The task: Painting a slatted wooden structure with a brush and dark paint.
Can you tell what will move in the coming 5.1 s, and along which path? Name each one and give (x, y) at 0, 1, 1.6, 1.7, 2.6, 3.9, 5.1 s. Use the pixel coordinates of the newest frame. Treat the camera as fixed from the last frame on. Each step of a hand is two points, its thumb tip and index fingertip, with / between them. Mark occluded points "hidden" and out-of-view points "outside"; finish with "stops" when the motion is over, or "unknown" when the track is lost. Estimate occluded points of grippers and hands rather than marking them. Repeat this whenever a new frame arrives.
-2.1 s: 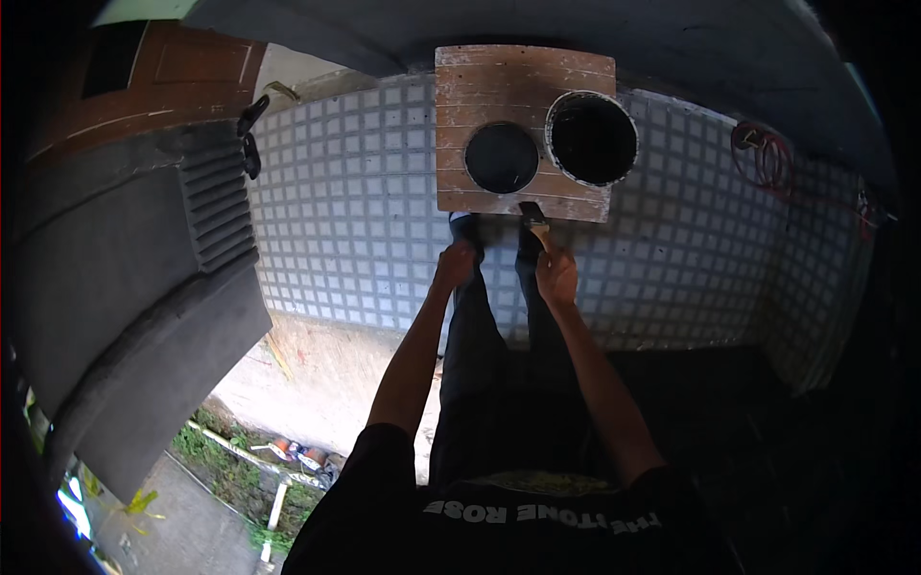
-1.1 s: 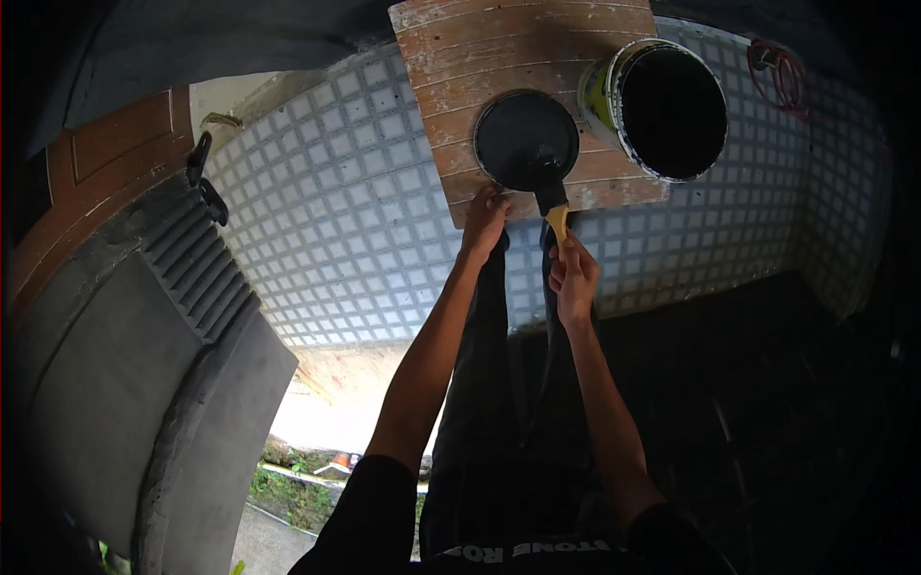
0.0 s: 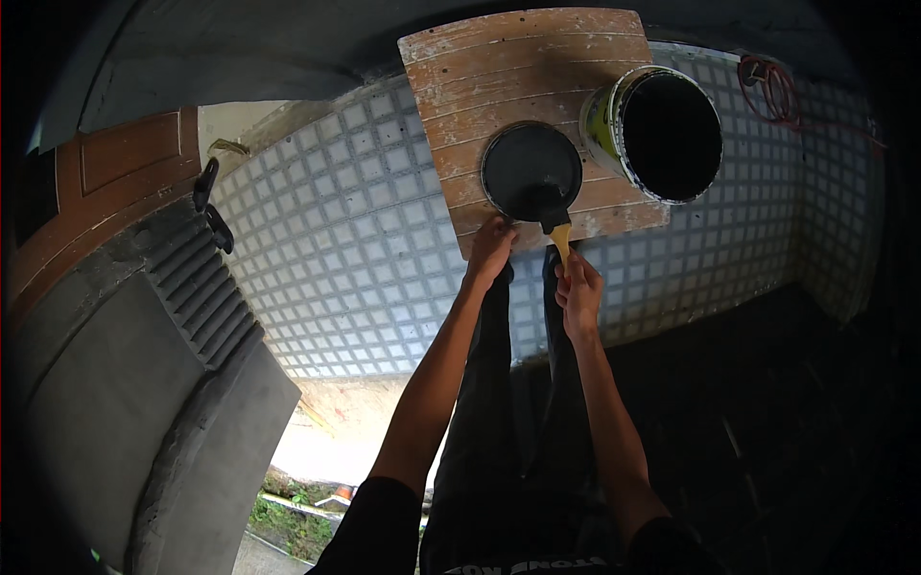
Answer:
wooden-handled paintbrush: (560, 233) (552, 229) (662, 320) (706, 339) (812, 452) (830, 447) (832, 441)
left hand: (513, 229)/(514, 227) (434, 332)/(429, 324) (428, 353)/(425, 345) (421, 344)/(419, 340) (717, 175)/(704, 176) (871, 407)/(869, 418) (867, 402)/(864, 416)
right hand: (576, 255)/(559, 250) (556, 262)/(568, 235) (657, 350)/(654, 342) (694, 365)/(696, 357) (811, 450)/(807, 450) (840, 433)/(831, 444) (841, 426)/(832, 440)

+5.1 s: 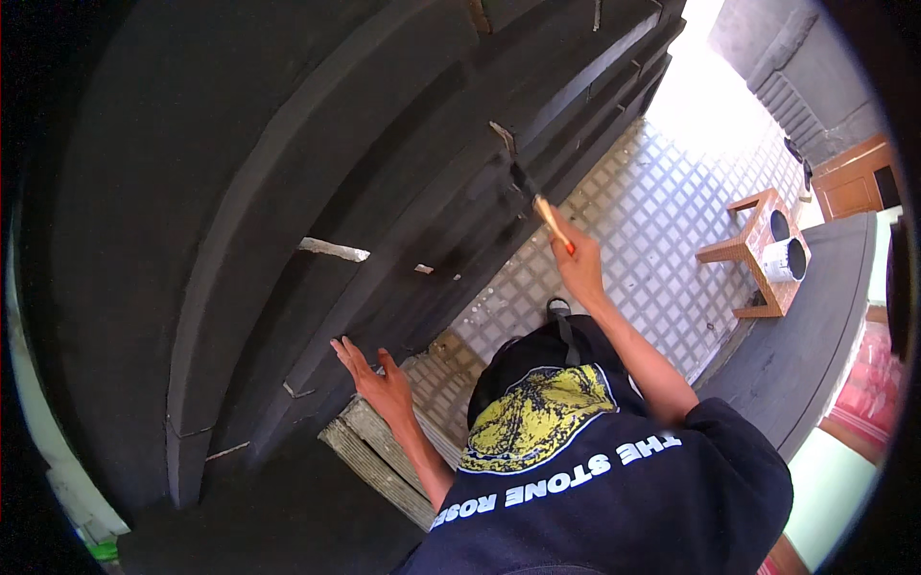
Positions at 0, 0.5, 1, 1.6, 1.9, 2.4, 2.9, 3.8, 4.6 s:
wooden-handled paintbrush: (543, 208) (546, 202) (514, 203) (502, 231) (488, 229) (536, 190) (479, 260) (506, 238) (486, 233)
left hand: (380, 352)/(343, 336) (380, 349)/(346, 332) (385, 349)/(352, 333) (385, 349)/(355, 331) (390, 346)/(363, 330) (392, 344)/(362, 326) (392, 344)/(362, 327) (395, 341)/(368, 326) (396, 341)/(375, 329)
right hand: (551, 241)/(548, 210) (551, 235)/(549, 206) (538, 236)/(527, 202) (534, 253)/(519, 221) (522, 254)/(508, 221) (553, 220)/(544, 193) (509, 275)/(493, 248) (533, 262)/(521, 237) (511, 254)/(502, 231)

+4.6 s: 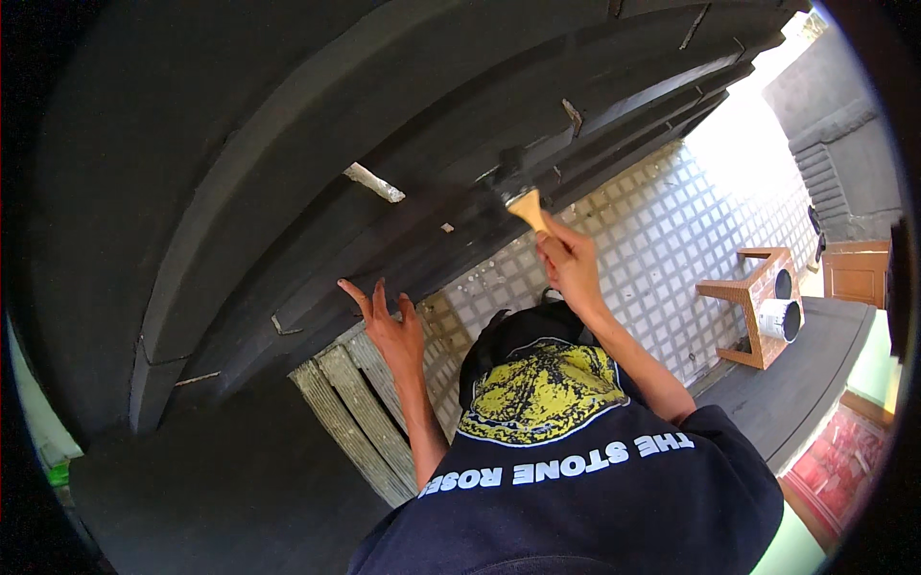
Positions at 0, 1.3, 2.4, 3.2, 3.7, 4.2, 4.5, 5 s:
wooden-handled paintbrush: (525, 207) (514, 221) (521, 234) (536, 196) (594, 171) (527, 207) (601, 164) (593, 181)
left hand: (402, 297)/(382, 279) (397, 303)/(390, 289) (403, 297)/(394, 278) (400, 296)/(398, 272) (399, 303)/(388, 271) (396, 301)/(383, 277) (384, 306)/(368, 289) (379, 310)/(362, 296)
right hand: (546, 235)/(540, 210) (531, 253)/(530, 222) (522, 266)/(521, 239) (541, 230)/(545, 200) (585, 202)/(588, 177) (542, 239)/(535, 210) (615, 194)/(615, 164) (616, 203)/(603, 178)

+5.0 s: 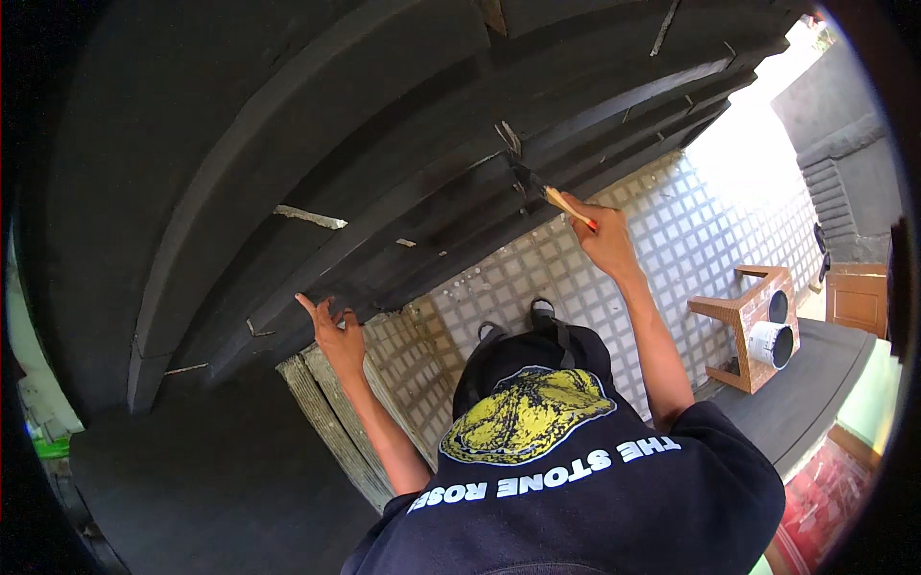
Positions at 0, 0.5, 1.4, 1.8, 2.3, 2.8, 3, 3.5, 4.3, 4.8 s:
wooden-handled paintbrush: (555, 198) (549, 207) (409, 279) (412, 264) (423, 262) (463, 248) (424, 279) (410, 285) (500, 242) (444, 256)
left hand: (345, 314)/(330, 300) (351, 313)/(340, 299) (315, 333)/(284, 311) unknown
right hand: (578, 221)/(566, 195) (565, 233)/(558, 208) (433, 300)/(424, 271) (430, 293)/(423, 264) (442, 297)/(423, 270) (473, 281)/(461, 254) (455, 298)/(439, 273) (438, 303)/(424, 279) (499, 272)/(508, 247) (456, 286)/(451, 261)

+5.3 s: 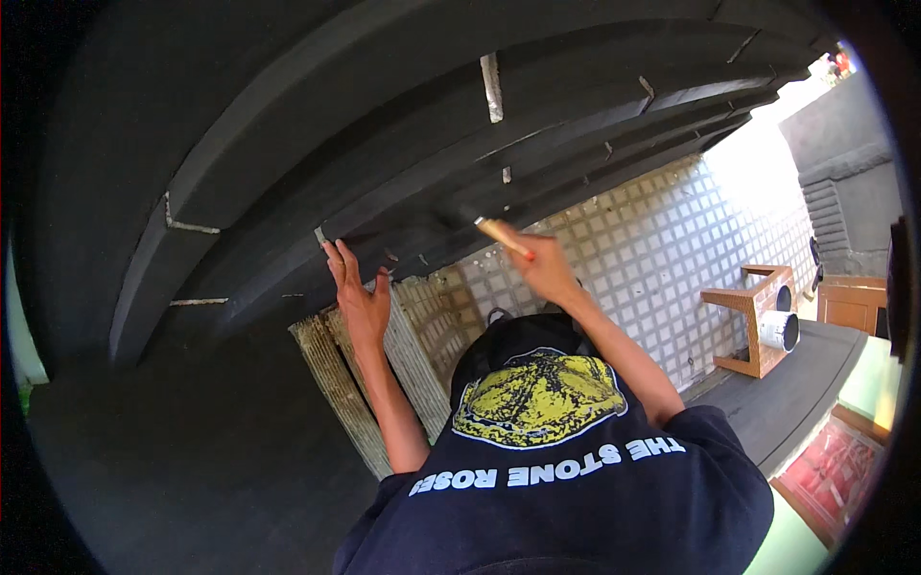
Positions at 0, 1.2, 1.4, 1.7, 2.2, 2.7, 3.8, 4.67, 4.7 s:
wooden-handled paintbrush: (489, 229) (519, 199) (438, 258) (576, 190) (495, 212) (447, 244) (331, 282) (558, 170) (555, 174)
left hand: (379, 272)/(339, 240) (375, 276)/(351, 234) (373, 278)/(351, 235) (376, 276)/(349, 238) (380, 291)/(350, 254) (446, 263)/(454, 254) (364, 268)/(373, 279) (555, 190)/(548, 198) (560, 190)/(554, 199)
right hand: (515, 247)/(509, 221) (532, 231)/(539, 198) (469, 276)/(458, 249) (570, 217)/(575, 195) (511, 236)/(513, 210) (471, 267)/(461, 238) (611, 241)/(591, 231) (647, 280)/(642, 276) (646, 278)/(641, 274)

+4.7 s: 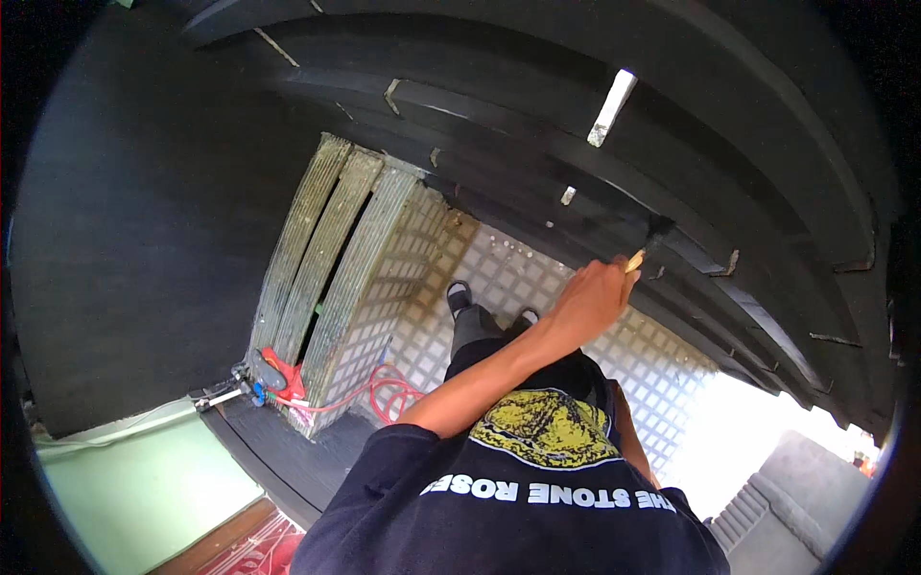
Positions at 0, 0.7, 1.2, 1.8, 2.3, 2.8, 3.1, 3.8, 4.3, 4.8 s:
wooden-handled paintbrush: (636, 259) (574, 231) (562, 225) (531, 215) (546, 238) (632, 273) (483, 175) (574, 233) (432, 159) (573, 230)
left hand: (626, 272)/(614, 272) (559, 229)/(545, 240) (558, 228)/(547, 235) (524, 217)/(516, 227) (514, 233)/(525, 248) (362, 108)/(358, 77) (369, 111)/(363, 74) (364, 119)/(363, 76) stops
right hand: (589, 398)/(590, 392) (605, 386)/(599, 378) (600, 372)/(597, 363) (576, 328)/(581, 312) (526, 249)/(516, 242) (601, 265)/(605, 257) (469, 190)/(473, 186) (559, 248)/(559, 245) (432, 181)/(441, 172) (546, 226)/(543, 223)

